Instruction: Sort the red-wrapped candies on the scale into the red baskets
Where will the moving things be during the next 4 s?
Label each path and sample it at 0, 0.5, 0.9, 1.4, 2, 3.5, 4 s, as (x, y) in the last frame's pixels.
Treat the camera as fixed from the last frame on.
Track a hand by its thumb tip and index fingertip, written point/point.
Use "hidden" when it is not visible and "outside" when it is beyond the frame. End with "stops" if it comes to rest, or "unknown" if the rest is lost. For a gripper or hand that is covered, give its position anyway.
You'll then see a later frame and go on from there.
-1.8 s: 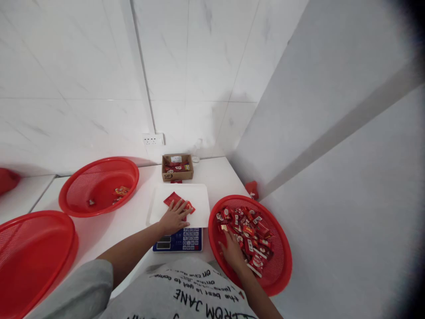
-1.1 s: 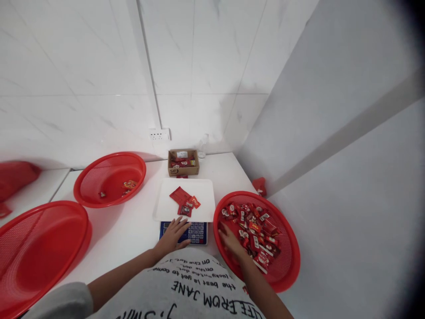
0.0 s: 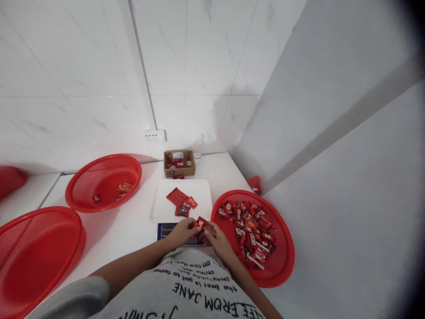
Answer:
red candy with gold lettering: (201, 224) (198, 209) (194, 209) stops
left hand: (201, 228)/(200, 227) (198, 216)/(199, 204) (193, 218)/(198, 207) (193, 237)/(195, 226) (192, 238)/(194, 228) (179, 206)/(176, 209) (170, 203)/(170, 199)
right hand: (204, 230)/(203, 224) (215, 233)/(214, 225) (229, 250)/(227, 241) (217, 237)/(215, 235) (216, 240)/(215, 231) (218, 232)/(218, 225) (219, 233)/(220, 222)

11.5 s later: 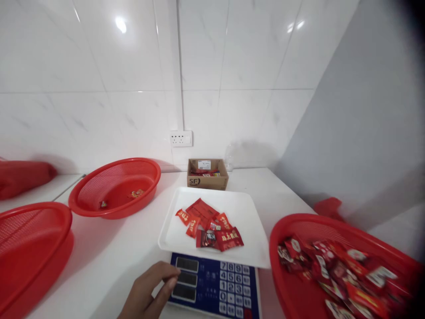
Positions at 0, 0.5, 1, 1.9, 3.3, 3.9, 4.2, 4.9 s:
red candy with gold lettering: (229, 238) (229, 238) (229, 238) (225, 241) (223, 270) stops
left hand: (173, 280)/(180, 278) (182, 308)/(190, 291) (203, 275)/(211, 260) (200, 227)/(198, 212) (218, 241)/(217, 214) (219, 239)/(213, 210) (211, 239)/(213, 211) (219, 244)/(218, 212)

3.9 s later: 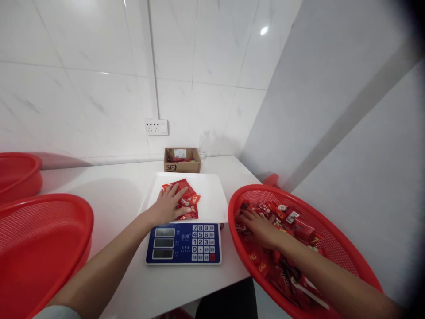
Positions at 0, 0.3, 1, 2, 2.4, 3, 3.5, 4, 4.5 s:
red candy with gold lettering: (190, 212) (190, 212) (190, 212) (190, 212) (190, 212) (190, 212) (190, 212) (190, 212) (183, 206)
small red candy: hidden hidden hidden hidden hidden (207, 223) (171, 199) hidden hidden
left hand: (191, 208)/(187, 188) (184, 209)/(186, 188) (190, 212)/(191, 189) (176, 213)/(182, 210) (181, 210)/(184, 200) (209, 221)/(206, 222) (173, 205)/(175, 195) (178, 212)/(178, 202) (180, 214)/(181, 207)

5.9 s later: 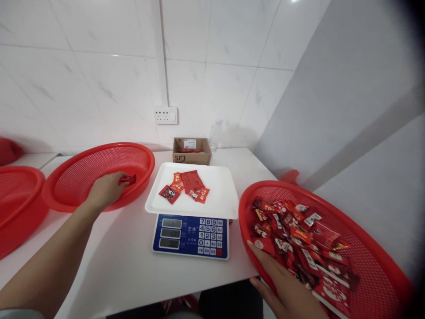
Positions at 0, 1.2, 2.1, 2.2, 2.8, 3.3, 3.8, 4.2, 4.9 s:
dark red and black candy: (169, 194) (170, 196) (116, 183) stops
red candy with gold lettering: (128, 179) (113, 194) (113, 194) hidden hidden hidden hidden hidden hidden
orange-red candy: (203, 194) (203, 194) (203, 194) (203, 194) (203, 194) (203, 194) (203, 194) (203, 194) (196, 200)
left hand: (130, 179)/(128, 178) (175, 197)/(174, 188) (178, 193)/(180, 186) (179, 193)/(182, 187) (170, 180)/(172, 180) (157, 171)/(155, 166) (185, 185)/(185, 178) (195, 193)/(194, 183) (198, 208)/(202, 202)

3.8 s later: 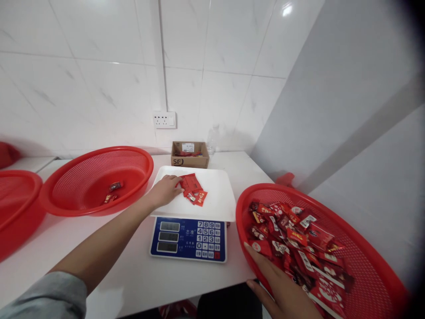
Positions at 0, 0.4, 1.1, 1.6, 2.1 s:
orange-red candy: (201, 198) (201, 198) (194, 203) (189, 201) (188, 200)
left hand: (183, 188)/(184, 181) (193, 196)/(192, 186) (196, 211)/(200, 205) (191, 206)/(188, 194) (191, 204)/(185, 201)

